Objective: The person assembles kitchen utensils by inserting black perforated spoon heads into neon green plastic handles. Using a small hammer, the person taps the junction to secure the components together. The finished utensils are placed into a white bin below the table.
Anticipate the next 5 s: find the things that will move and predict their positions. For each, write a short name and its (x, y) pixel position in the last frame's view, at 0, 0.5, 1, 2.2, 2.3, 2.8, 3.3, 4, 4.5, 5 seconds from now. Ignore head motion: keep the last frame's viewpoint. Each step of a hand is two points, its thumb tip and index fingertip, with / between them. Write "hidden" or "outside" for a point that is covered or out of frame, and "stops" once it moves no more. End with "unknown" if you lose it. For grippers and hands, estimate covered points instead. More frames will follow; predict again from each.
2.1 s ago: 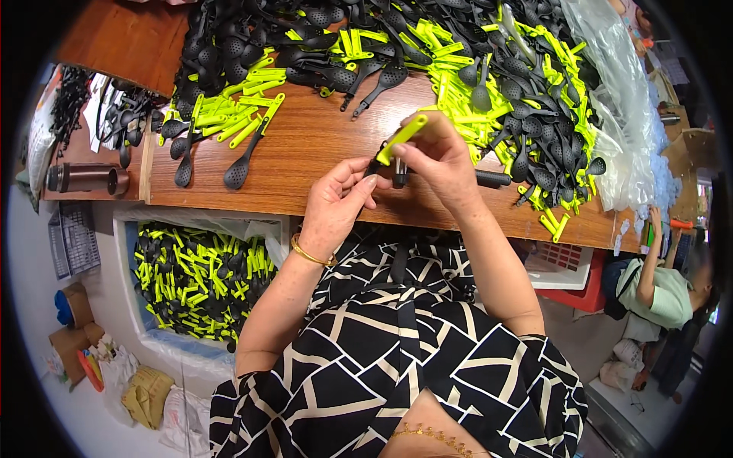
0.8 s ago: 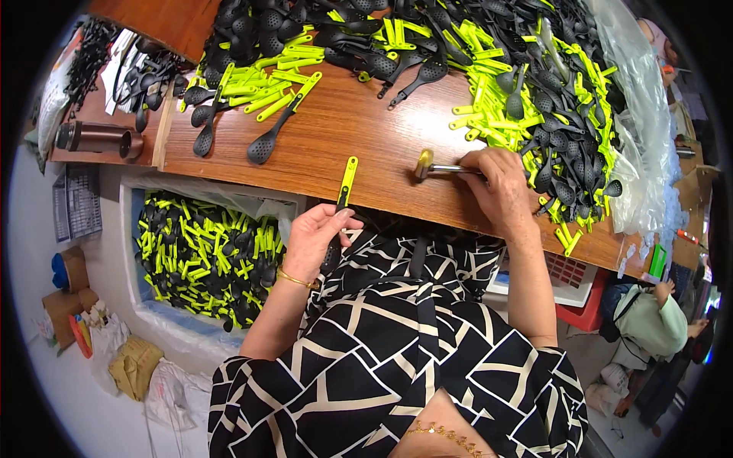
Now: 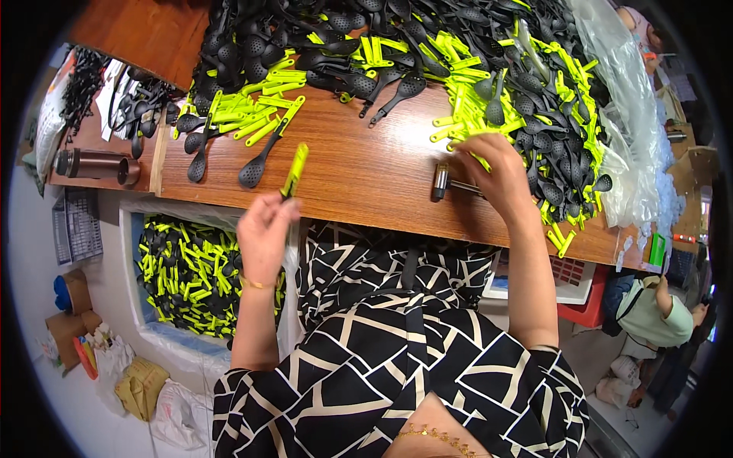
small hammer: (475, 190) (475, 190) (475, 190) (475, 190) (475, 190) (475, 190) (474, 189) (436, 206) (457, 196) (457, 196)
black perforated spoon head: (276, 212) (273, 170) stops
black perforated spoon head: (404, 92) (381, 174) (376, 176) (376, 185) (376, 185) (364, 257) (342, 264) (339, 262) (340, 261) (346, 261)
neon green handle piece: (295, 169) (293, 113) stops
neon green handle piece: hidden hidden hidden (422, 144) (421, 144) (382, 212) (344, 201) (344, 202) (347, 201) (356, 201)
left hand: (293, 202)/(286, 193) (373, 181)/(371, 150) (386, 179)/(389, 166) (391, 185)/(399, 160) (391, 186)/(399, 161) (363, 248)/(391, 234) (350, 234)/(356, 233) (346, 233)/(345, 225) (348, 232)/(347, 225) (354, 233)/(355, 226)
right hand: (457, 159)/(456, 146) (385, 180)/(385, 161) (475, 141)/(472, 132) (417, 155)/(421, 136) (415, 155)/(419, 137) (381, 219)/(372, 199) (485, 199)/(492, 188) (446, 207)/(436, 196) (444, 148)/(442, 138) (403, 166)/(397, 147)

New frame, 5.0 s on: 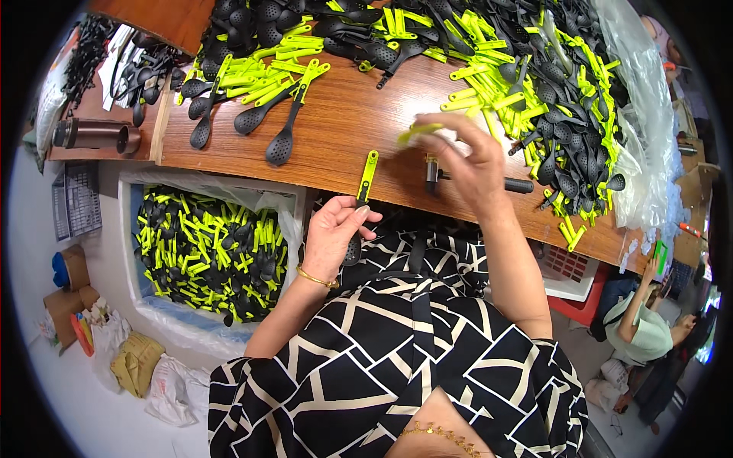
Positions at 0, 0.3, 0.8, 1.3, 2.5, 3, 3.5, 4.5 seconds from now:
black perforated spoon head: (354, 237) (354, 238) (349, 237) (290, 165) (273, 169) stops
black perforated spoon head: (404, 54) (404, 54) (404, 54) (404, 54) (418, 128) (406, 145) (391, 182) (360, 240)
neon green handle piece: (368, 175) (364, 180) (365, 178) (326, 125) (314, 116) stops
neon green handle piece: (421, 131) (368, 179) (367, 178) (434, 140) (482, 131) (473, 139) (428, 163) (369, 175)
neon green handle piece: hidden (433, 122) (433, 122) (433, 122) (433, 122) (433, 122) (433, 122) (389, 156)
left hand: (365, 208)/(366, 201) (365, 207)/(366, 202) (363, 207)/(363, 200) (304, 149)/(296, 123) (431, 135)/(439, 119) (418, 149)/(427, 130) (397, 186)/(402, 168) (368, 206)/(375, 207)
right hand: (424, 141)/(419, 120) (374, 176)/(373, 153) (370, 173)/(374, 154) (440, 144)/(448, 133) (481, 139)/(483, 124) (474, 147)/(474, 136) (439, 170)/(429, 155) (397, 157)/(394, 120)

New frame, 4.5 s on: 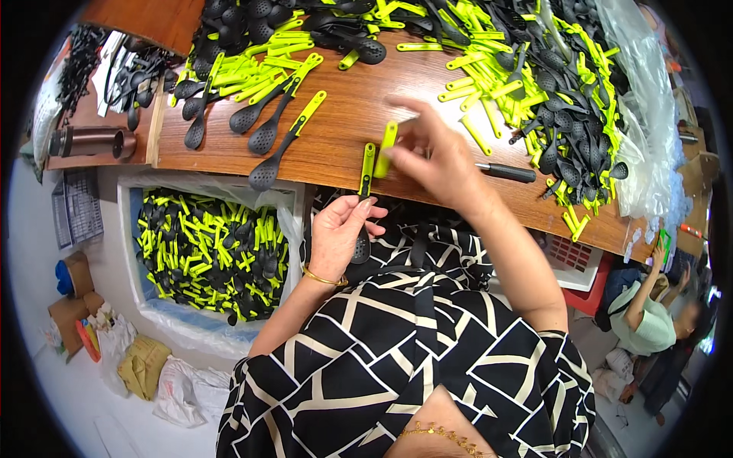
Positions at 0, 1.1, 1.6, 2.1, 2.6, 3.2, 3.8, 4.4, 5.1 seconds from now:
small hammer: (478, 167) (478, 167) (439, 178) (444, 178) (473, 173) (423, 159) (435, 161) (473, 174) (491, 169)
black perforated spoon head: (361, 235) (356, 234) (357, 234) (356, 232) (319, 210) (326, 177) (330, 189) (322, 195) hidden
neon green handle piece: (366, 168) (366, 173) (367, 169) (369, 168) (375, 175) (377, 155) (385, 165) (375, 175) hidden
neon green handle piece: (386, 149) (368, 170) (367, 169) (369, 168) (375, 175) (377, 155) (384, 165) (376, 174) hidden
left hand: (367, 201)/(375, 201) (362, 195)/(371, 201) (364, 198)/(373, 201) (363, 201)/(368, 199) (347, 203)/(343, 183) (346, 177)/(348, 164) (347, 189)/(349, 180) (335, 200)/(348, 178) (356, 186)/(362, 181)
right hand: (394, 149)/(390, 111) (383, 169)/(378, 144) (426, 184)/(413, 167) (429, 184)/(411, 163) (464, 176)/(461, 158) (407, 163)/(393, 144) (420, 162)/(408, 143) (452, 175)/(447, 154) (466, 132)/(469, 126)

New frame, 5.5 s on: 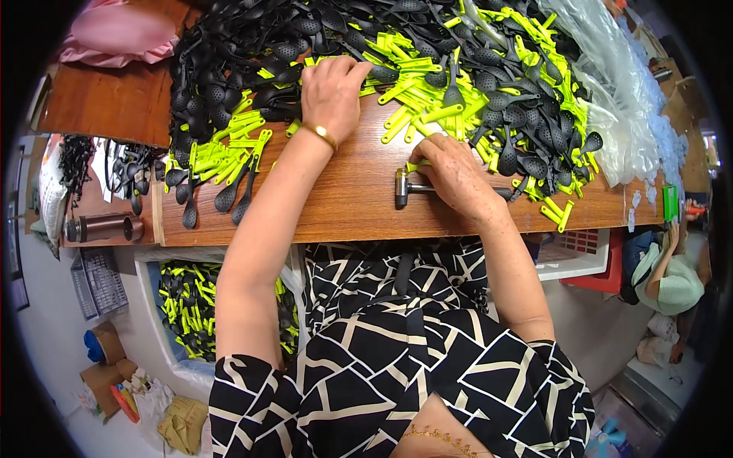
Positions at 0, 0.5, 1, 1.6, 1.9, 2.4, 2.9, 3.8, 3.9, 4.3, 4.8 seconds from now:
black perforated spoon head: hidden (367, 90) (371, 169) (360, 222) (357, 213) stops
neon green handle piece: (424, 165) (433, 156) (424, 159) (405, 190) (372, 150) (367, 148) (369, 147) (375, 150) stops
left hand: (353, 81)/(366, 69) (365, 58)/(371, 55) (390, 166)/(398, 154) (383, 204)/(392, 195) (369, 179)/(368, 173) (366, 176)/(364, 172) (367, 177)/(365, 172) stops
right hand: (424, 167)/(422, 158) (425, 163)/(423, 152) (421, 160)/(416, 150) (411, 188)/(402, 181) (421, 129)/(420, 115) (463, 88)/(456, 82) (426, 74)/(417, 64) (433, 74)/(428, 65) (429, 75)/(425, 67) (449, 64)/(445, 59) (451, 62)/(450, 59)

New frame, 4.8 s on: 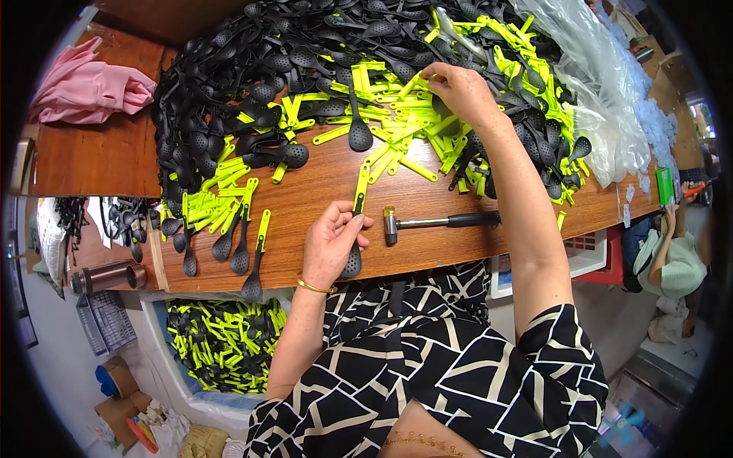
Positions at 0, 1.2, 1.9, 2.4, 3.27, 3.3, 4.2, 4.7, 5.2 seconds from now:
small hammer: (439, 222) (439, 222) (439, 222) (439, 222) (400, 250) (396, 250) (391, 263) (435, 221) (451, 215)
black perforated spoon head: (352, 252) (359, 250) (357, 253) (354, 273) (358, 315) (358, 315) (351, 311) (331, 318) hidden
neon green handle piece: (362, 189) (357, 180) (357, 184) (364, 220) (345, 256) (344, 256) (342, 256) (326, 269) hidden
neon green handle piece: (410, 85) (360, 179) (362, 183) (364, 221) (345, 256) (344, 256) (342, 256) (326, 269) hidden
left hand: (360, 217)/(360, 209) (363, 211)/(365, 195) (362, 218)/(361, 203) (361, 247)/(365, 240) (352, 283)/(366, 280) (353, 282)/(366, 280) (350, 283)/(355, 279) (333, 291)/(343, 293) (300, 317)/(300, 318)
right hand: (430, 84)/(429, 81) (362, 173)/(353, 150) (364, 174)/(350, 156) (369, 223)/(358, 191) (396, 258)/(366, 255) (395, 256)/(367, 253) (389, 267)/(361, 263) (437, 220)/(428, 212) (367, 197)/(351, 190)

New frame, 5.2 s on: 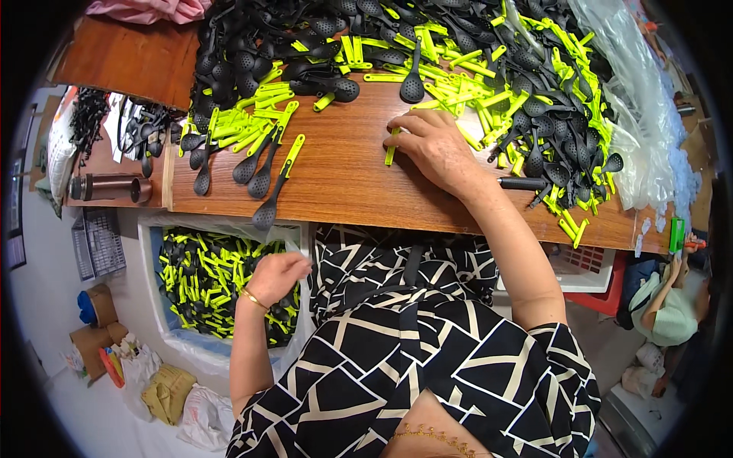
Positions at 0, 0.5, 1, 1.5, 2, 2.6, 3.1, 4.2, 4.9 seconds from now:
black perforated spoon head: hidden hidden (330, 43) (354, 80) (385, 147) (377, 181) (340, 265) (358, 251) (358, 261)
neon green handle piece: (392, 145) (392, 145) (392, 145) (392, 145) (392, 145) (392, 145) (392, 145) (382, 218) (378, 217)
neon green handle piece: hidden hidden hidden (472, 80) (442, 135) (427, 169) (381, 229) (382, 219) (379, 219)
left hand: (305, 263)/(304, 265) (334, 83)/(346, 71) (349, 44)/(322, 27) (352, 65)/(347, 63) (397, 154)/(409, 137) (398, 178)/(399, 162) (361, 237)/(379, 242) (372, 240)/(375, 231) (372, 239)/(378, 233)
right hand: (406, 148)/(391, 138) (453, 108)/(439, 95) (474, 100)/(462, 85) (470, 94)/(467, 71) (439, 144)/(432, 125) (430, 171)/(416, 157) (391, 233)/(375, 228) (390, 220)/(386, 212) (381, 216)/(378, 209)

